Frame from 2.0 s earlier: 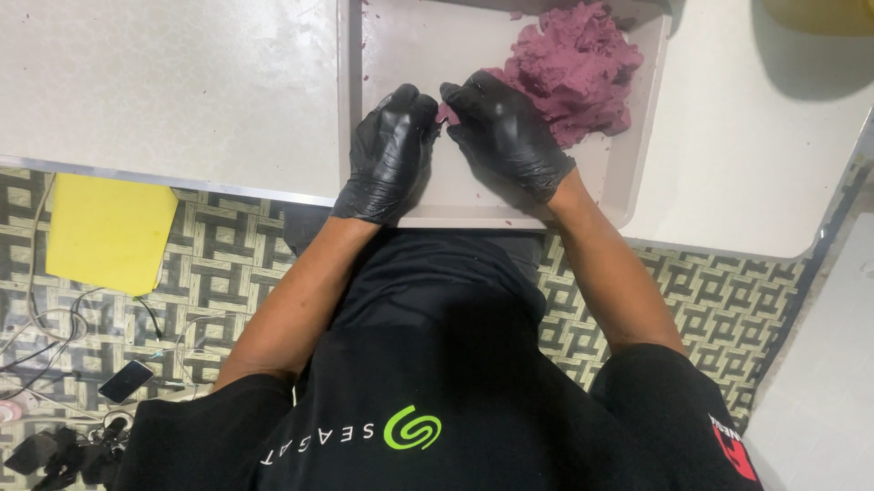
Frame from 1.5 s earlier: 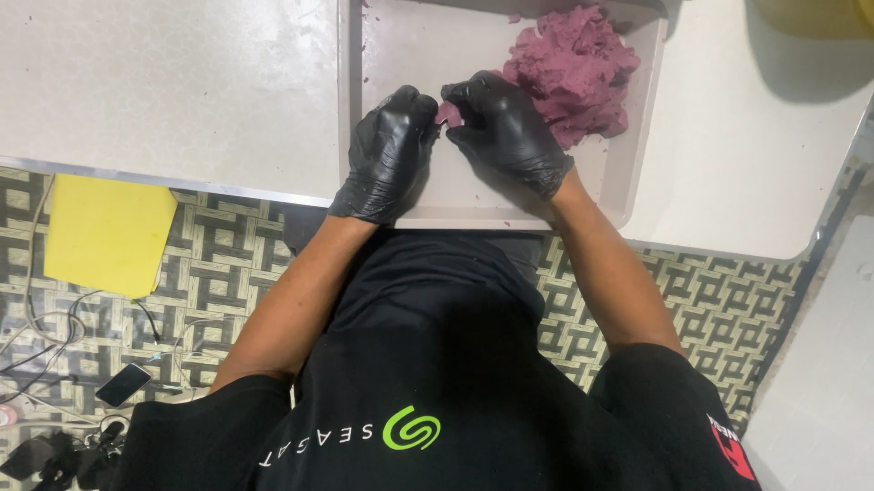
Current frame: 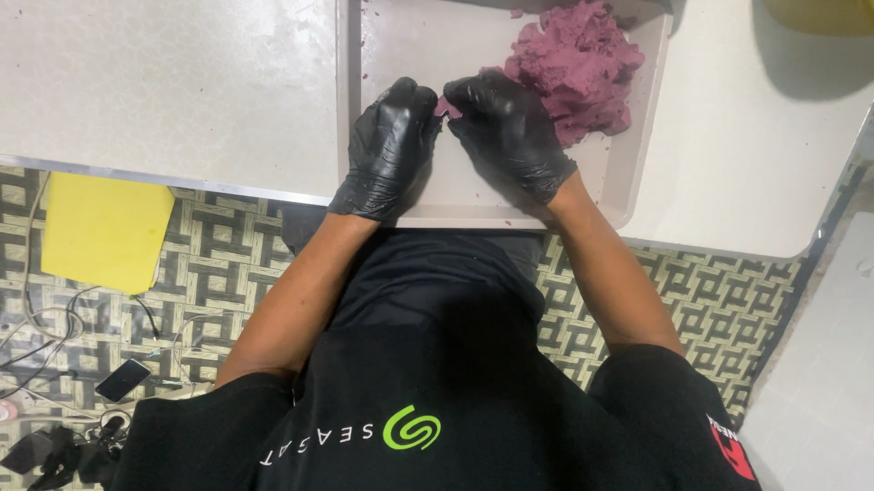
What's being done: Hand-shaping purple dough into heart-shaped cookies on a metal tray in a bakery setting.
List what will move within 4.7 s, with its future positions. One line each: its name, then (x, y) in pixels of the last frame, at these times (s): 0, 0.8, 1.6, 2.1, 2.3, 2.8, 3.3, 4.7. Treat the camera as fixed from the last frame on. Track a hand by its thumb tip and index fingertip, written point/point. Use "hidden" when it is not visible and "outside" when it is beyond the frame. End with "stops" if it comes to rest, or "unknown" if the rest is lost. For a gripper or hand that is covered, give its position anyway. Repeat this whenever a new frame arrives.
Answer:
left hand: (432, 103)/(427, 112) (432, 112)/(429, 100) (440, 98)/(430, 127) (430, 119)/(417, 86) (431, 104)/(432, 107) (438, 97)/(425, 120) (435, 95)/(421, 122) (436, 102)/(431, 112)
right hand: (448, 115)/(444, 96) (461, 132)/(453, 92) (449, 144)/(445, 99) (454, 140)/(464, 79) (459, 127)/(461, 77) (451, 114)/(453, 105) (451, 114)/(448, 93) (456, 99)/(445, 99)

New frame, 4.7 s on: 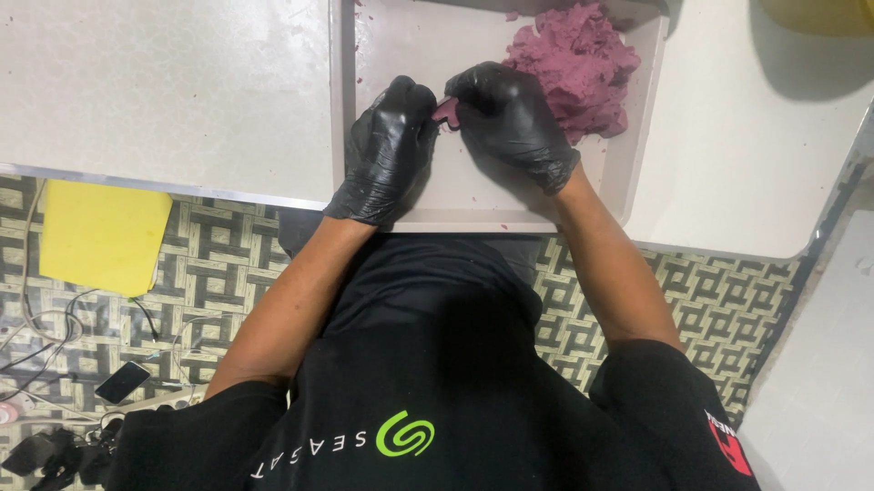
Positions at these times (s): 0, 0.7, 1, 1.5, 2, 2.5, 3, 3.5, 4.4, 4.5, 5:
metal heart-shaped cookie cutter: (445, 116) (448, 112) (451, 108) (451, 107) (459, 106) (459, 94) (442, 93) (451, 102) stops
small purple dough piece: (447, 112) (446, 117) (450, 116) (449, 115) (461, 106) (459, 98) (443, 93) (452, 102) (457, 107) stops
left hand: (430, 106)/(425, 117) (439, 114)/(445, 105) (439, 108)/(450, 105) (436, 115)/(447, 91) (464, 111)/(470, 65) (425, 94)/(457, 98) (434, 83)/(447, 95) (440, 96)/(449, 106) (438, 106)/(445, 119) (436, 102)/(444, 109) (445, 108)/(448, 116)
right hand: (449, 104)/(438, 105) (466, 102)/(447, 90) (468, 94)/(451, 85) (461, 101)/(448, 82) (467, 87)/(468, 77) (472, 84)/(469, 79) (441, 106)/(456, 72) (440, 120)/(459, 72) (434, 142)/(454, 78) (435, 139)/(457, 79) (442, 123)/(457, 83)

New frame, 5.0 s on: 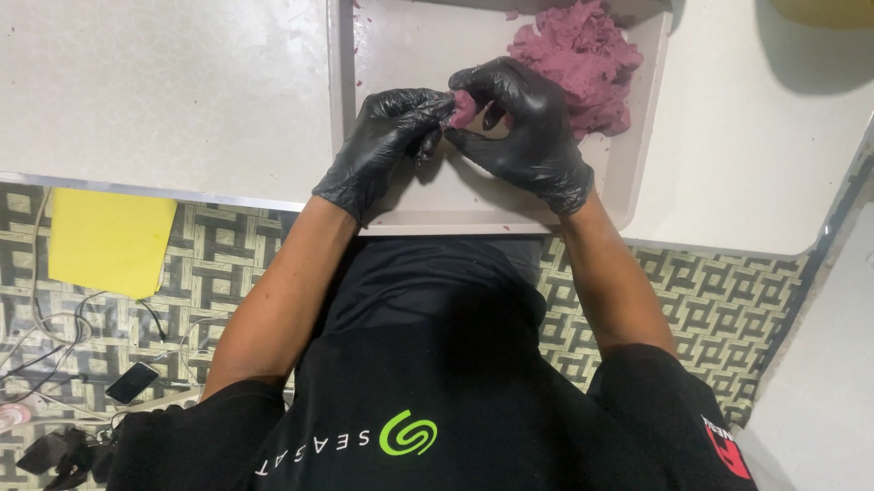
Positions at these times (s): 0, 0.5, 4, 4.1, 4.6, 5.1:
metal heart-shaped cookie cutter: (453, 109) (448, 107) (443, 128) stops
small purple dough piece: hidden hidden hidden hidden (471, 106) (457, 118)
left hand: (444, 110)/(447, 118) (432, 117)/(435, 143) (369, 103)/(412, 89) (386, 117)/(420, 99) (447, 137)/(440, 103) (441, 138)/(445, 110)
right hand: (441, 126)/(455, 85) (441, 130)/(457, 82) (492, 78)/(494, 69) (492, 75)/(506, 62) (471, 114)/(469, 84) (442, 131)/(450, 111)

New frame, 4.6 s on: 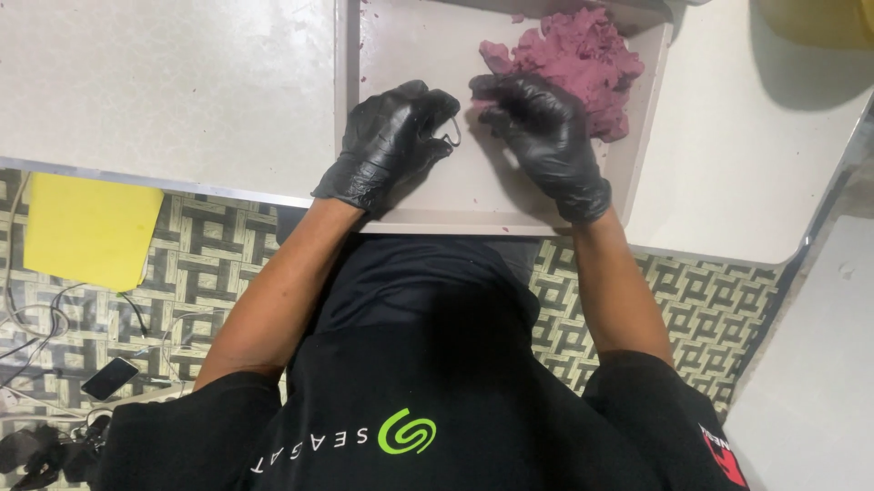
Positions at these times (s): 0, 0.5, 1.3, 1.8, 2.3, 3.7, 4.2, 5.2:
small purple dough piece: (482, 105) (466, 117) (453, 124) (464, 120) (443, 123) (452, 121) (457, 120) (464, 123)
left hand: (454, 136)/(448, 101) (445, 137)/(450, 108) (443, 132)/(448, 107) (441, 126)/(420, 84) (433, 116)/(446, 99) (397, 116)/(421, 95) (444, 130)/(436, 97) (468, 178)/(457, 101)
right hand: (482, 114)/(483, 84) (450, 129)/(459, 110) (449, 124)/(452, 122) (464, 122)/(465, 104) (449, 108)/(433, 121) (472, 127)/(461, 127) (467, 120)/(461, 117) (469, 111)/(473, 93)

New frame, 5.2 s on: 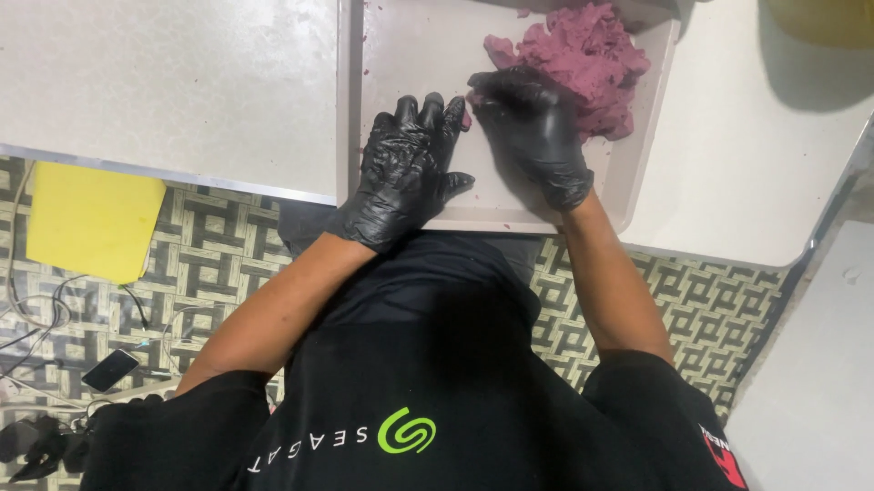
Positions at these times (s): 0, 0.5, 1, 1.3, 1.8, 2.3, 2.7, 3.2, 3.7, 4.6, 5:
small purple dough piece: (466, 120) (447, 120) (444, 121) (446, 123) (444, 119) (448, 119) (451, 119) (445, 119) (457, 123) stops
left hand: (470, 176)/(458, 97) (456, 186)/(434, 125) (461, 197)/(445, 126) (458, 195)/(449, 125) (450, 187)/(447, 116) (449, 187)/(442, 123) (449, 190)/(447, 120) (446, 189)/(431, 124) (453, 185)/(439, 112) (468, 187)/(439, 114) (464, 185)/(434, 117)
right hand: (470, 107)/(474, 89) (443, 111)/(441, 114) (445, 108)/(440, 116) (442, 110)/(439, 118) (439, 129)/(438, 109) (436, 114)/(443, 118) (454, 128)/(447, 103) (469, 125)/(468, 86) (443, 119)/(446, 111) (451, 107)/(463, 95) (457, 109)/(450, 112)

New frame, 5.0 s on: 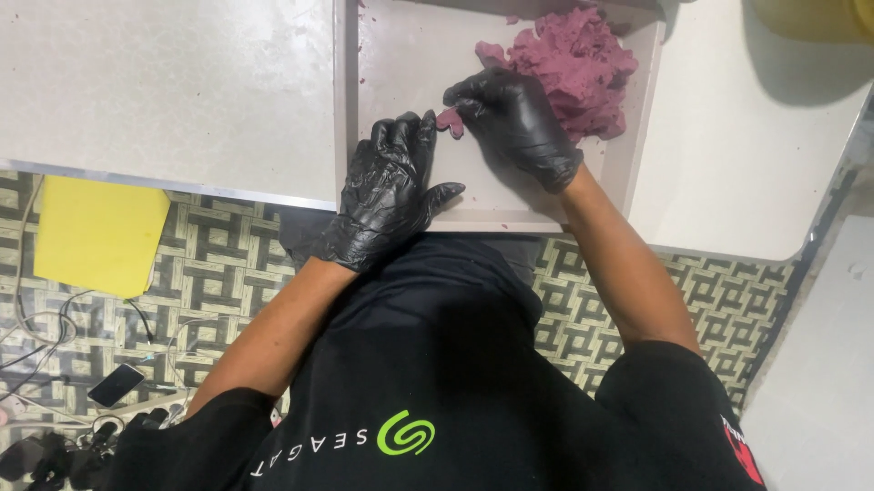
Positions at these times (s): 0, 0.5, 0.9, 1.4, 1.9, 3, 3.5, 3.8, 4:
left hand: (460, 183)/(429, 116) (450, 188)/(449, 102) (440, 118)/(435, 93) (446, 111)/(446, 110) (447, 154)/(444, 128) (437, 133)/(437, 92) (436, 116)/(445, 112) (441, 154)/(442, 101) (439, 156)/(431, 104)
right hand: (450, 106)/(443, 109) (469, 143)/(470, 126) (461, 125)/(470, 146) (474, 139)/(464, 120) (470, 138)/(471, 111) (460, 128)/(459, 99) (450, 118)/(468, 144) (452, 108)/(446, 110) (445, 100)/(451, 110)

